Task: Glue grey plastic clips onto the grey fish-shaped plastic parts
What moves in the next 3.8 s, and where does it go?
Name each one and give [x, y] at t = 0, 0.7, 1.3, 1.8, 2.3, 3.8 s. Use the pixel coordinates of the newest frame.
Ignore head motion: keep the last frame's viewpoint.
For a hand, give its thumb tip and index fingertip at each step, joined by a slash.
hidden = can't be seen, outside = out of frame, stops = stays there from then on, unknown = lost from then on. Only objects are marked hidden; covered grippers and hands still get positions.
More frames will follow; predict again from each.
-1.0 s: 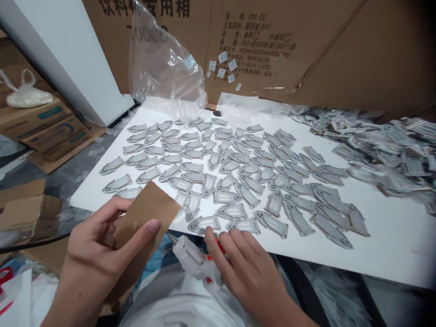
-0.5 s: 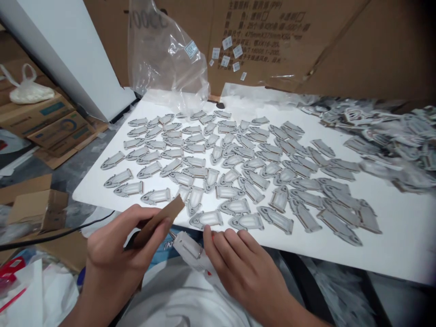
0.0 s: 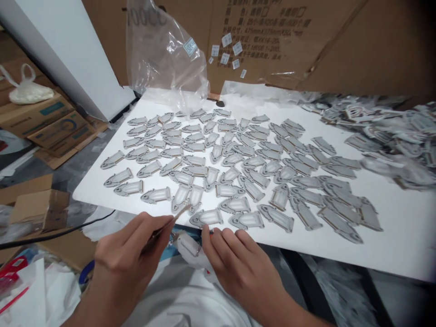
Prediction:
brown cardboard piece: [166, 225] [163, 224] [161, 229] [167, 230] [167, 221] [189, 195]
white hot glue gun: [203, 259] [200, 259] [200, 257] [203, 255] [206, 253] [244, 237]
left hand: [168, 223]/[171, 221] [172, 220]/[174, 218] [167, 225]/[170, 224] [166, 223]/[171, 223] [170, 216]/[171, 216] [191, 195]/[182, 199]

